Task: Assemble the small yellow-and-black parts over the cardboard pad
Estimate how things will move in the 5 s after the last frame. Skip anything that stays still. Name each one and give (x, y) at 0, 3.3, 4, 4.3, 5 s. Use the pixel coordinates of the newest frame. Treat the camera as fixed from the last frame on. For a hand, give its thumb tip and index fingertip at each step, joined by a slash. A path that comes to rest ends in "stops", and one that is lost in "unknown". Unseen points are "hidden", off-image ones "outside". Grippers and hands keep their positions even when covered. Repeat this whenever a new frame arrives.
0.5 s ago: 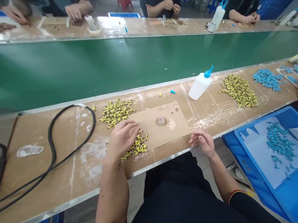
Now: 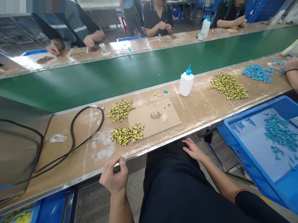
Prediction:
left hand: (120, 157)/(122, 157) (124, 147)/(123, 141) (131, 100)/(131, 97) (137, 104)/(138, 102) (133, 103)/(135, 102)
right hand: (183, 148)/(180, 143) (172, 153)/(171, 149) (164, 107)/(163, 108) stops

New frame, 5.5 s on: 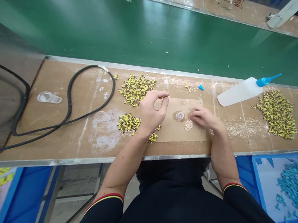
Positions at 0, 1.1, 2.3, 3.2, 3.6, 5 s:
small yellow-and-black part: hidden hidden (170, 99) (174, 100) (174, 102) (185, 112)
left hand: (166, 98)/(169, 96) (173, 107)/(178, 111) (171, 102)/(175, 99) (176, 104)/(178, 100) (176, 105)/(177, 102) (188, 112)/(182, 109)
right hand: (190, 117)/(188, 120) (194, 111)/(193, 112) (187, 113)/(186, 115) (185, 113)/(185, 115) (186, 113)/(185, 116) (198, 113)/(196, 116)

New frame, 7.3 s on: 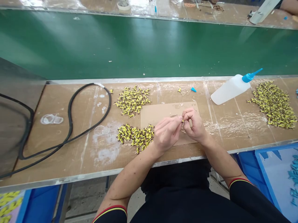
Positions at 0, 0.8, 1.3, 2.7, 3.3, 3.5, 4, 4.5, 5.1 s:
left hand: (180, 123)/(183, 117) (181, 126)/(178, 121) (183, 128)/(181, 131) (183, 125)/(175, 120) (184, 125)/(175, 116) (186, 126)/(176, 117) (137, 101)/(133, 97) (133, 106)/(134, 103) (133, 162)/(134, 157)
right hand: (184, 120)/(184, 123) (184, 122)/(184, 125) (187, 125)/(186, 127) (186, 122)/(185, 124) (185, 122)/(186, 127) (185, 122)/(188, 127) (193, 112)/(191, 113) (192, 112)/(191, 113) (189, 112)/(186, 112)

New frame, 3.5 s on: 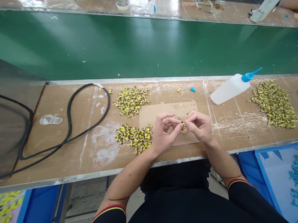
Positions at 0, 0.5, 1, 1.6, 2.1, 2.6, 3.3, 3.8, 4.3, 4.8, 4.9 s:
small yellow-and-black part: hidden hidden hidden hidden hidden hidden (154, 117) (178, 121) (181, 126) stops
left hand: (184, 126)/(174, 117) (134, 102)/(130, 98) (131, 106)/(132, 104) (132, 162)/(133, 158) (133, 152)/(134, 151) (132, 151)/(135, 150) (150, 116)/(152, 116) (176, 123)/(179, 124) (181, 126)/(182, 124) (180, 127)/(180, 126) (180, 127)/(181, 126)
right hand: (184, 123)/(186, 128) (191, 112)/(190, 113) (191, 112)/(190, 113) (188, 112)/(185, 112) (184, 112)/(178, 111) (170, 112)/(170, 116) (191, 104)/(195, 101) (183, 122)/(189, 115) (181, 125)/(188, 118) stops

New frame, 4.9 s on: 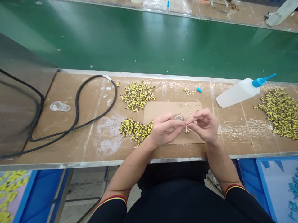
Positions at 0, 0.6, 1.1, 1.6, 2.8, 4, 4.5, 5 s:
small yellow-and-black part: hidden hidden hidden hidden (163, 103) (186, 121) stops
left hand: (185, 126)/(186, 126) (187, 127)/(185, 127) (185, 125)/(186, 126) (178, 117)/(180, 111) (164, 105)/(165, 103) (189, 122)/(185, 120) (187, 122)/(187, 120) (185, 122)/(187, 122)
right hand: (188, 126)/(194, 119) (186, 128)/(190, 119) (185, 125)/(187, 122) (187, 116)/(186, 120) (184, 116)/(185, 119) (189, 120)/(189, 122) stops

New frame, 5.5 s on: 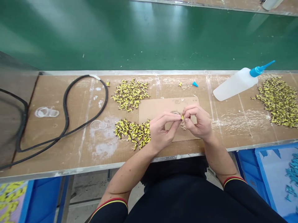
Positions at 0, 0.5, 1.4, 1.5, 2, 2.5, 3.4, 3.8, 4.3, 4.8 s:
left hand: (182, 120)/(182, 120) (180, 123)/(184, 125) (181, 122)/(182, 120) (181, 122)/(182, 120) (179, 124)/(175, 114) (180, 122)/(175, 114) (179, 121)/(171, 111) (181, 122)/(174, 112) (182, 121)/(176, 114) (185, 119)/(183, 118)

